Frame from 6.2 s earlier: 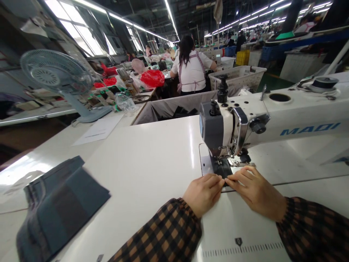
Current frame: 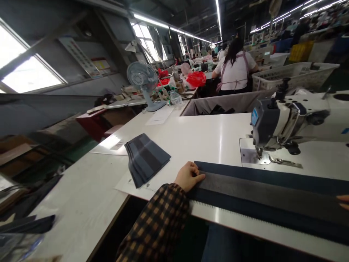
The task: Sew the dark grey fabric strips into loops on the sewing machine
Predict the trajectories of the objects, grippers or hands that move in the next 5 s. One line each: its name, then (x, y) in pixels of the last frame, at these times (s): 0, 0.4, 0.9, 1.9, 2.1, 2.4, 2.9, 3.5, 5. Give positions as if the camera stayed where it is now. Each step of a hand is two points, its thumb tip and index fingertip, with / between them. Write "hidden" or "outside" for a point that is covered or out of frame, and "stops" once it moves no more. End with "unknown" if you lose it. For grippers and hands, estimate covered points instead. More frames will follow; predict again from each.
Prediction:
dark grey fabric strip: (270, 196) (266, 197) (270, 191) (230, 211) (265, 213) (280, 210) (283, 211) (276, 216) (268, 194)
left hand: (205, 176)/(199, 178) (205, 177)/(206, 173) (208, 177)/(216, 161) (225, 173)/(229, 170) (264, 201)/(267, 193) (277, 202)/(280, 200) (276, 202)/(282, 181) (259, 188)/(257, 177) (261, 165)/(261, 156)

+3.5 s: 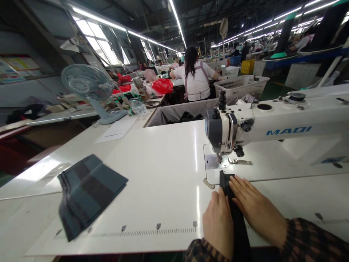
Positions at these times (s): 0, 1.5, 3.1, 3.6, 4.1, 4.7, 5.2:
dark grey fabric strip: (239, 229) (231, 206) (246, 260) (250, 251) (242, 225) (243, 221) (234, 216)
left hand: (222, 203)/(220, 189) (223, 176)/(223, 165) outside outside (226, 197)/(224, 183) (224, 199)/(224, 180) (225, 187)/(229, 183)
right hand: (235, 201)/(229, 184) (228, 178)/(221, 165) outside outside (265, 240)/(260, 244) (238, 199)/(228, 182) (238, 202)/(228, 186)

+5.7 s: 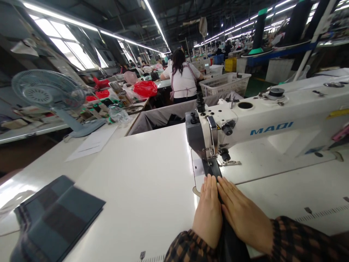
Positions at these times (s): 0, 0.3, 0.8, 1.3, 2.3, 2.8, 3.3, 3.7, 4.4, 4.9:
dark grey fabric strip: (227, 226) (226, 225) (225, 217) (213, 174) (217, 187) (214, 171) (216, 176) (218, 177) (215, 171) (214, 174)
left hand: (212, 201)/(216, 179) (213, 199)/(213, 177) (214, 191)/(221, 174) (216, 204)/(216, 184) (216, 190)/(216, 174) (212, 191)/(216, 174) (216, 202)/(216, 178) (210, 194)/(216, 175) (211, 193)/(217, 181) (214, 195)/(219, 190)
right hand: (225, 205)/(216, 186) (223, 201)/(215, 182) (226, 197)/(213, 179) (225, 196)/(212, 181) (224, 198)/(214, 181) (225, 199)/(214, 180) (227, 189)/(218, 173) (225, 185)/(216, 174) (227, 190)/(219, 188) (227, 191)/(221, 193)

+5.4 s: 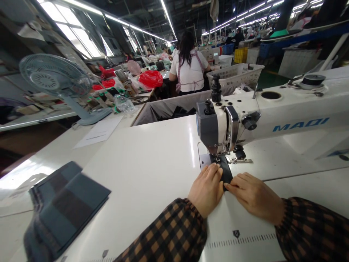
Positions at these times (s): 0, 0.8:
dark grey fabric strip: (223, 168) (213, 163)
left hand: (221, 183)/(225, 171) (216, 172)/(217, 164)
right hand: (232, 191)/(228, 192) (229, 173)/(220, 170)

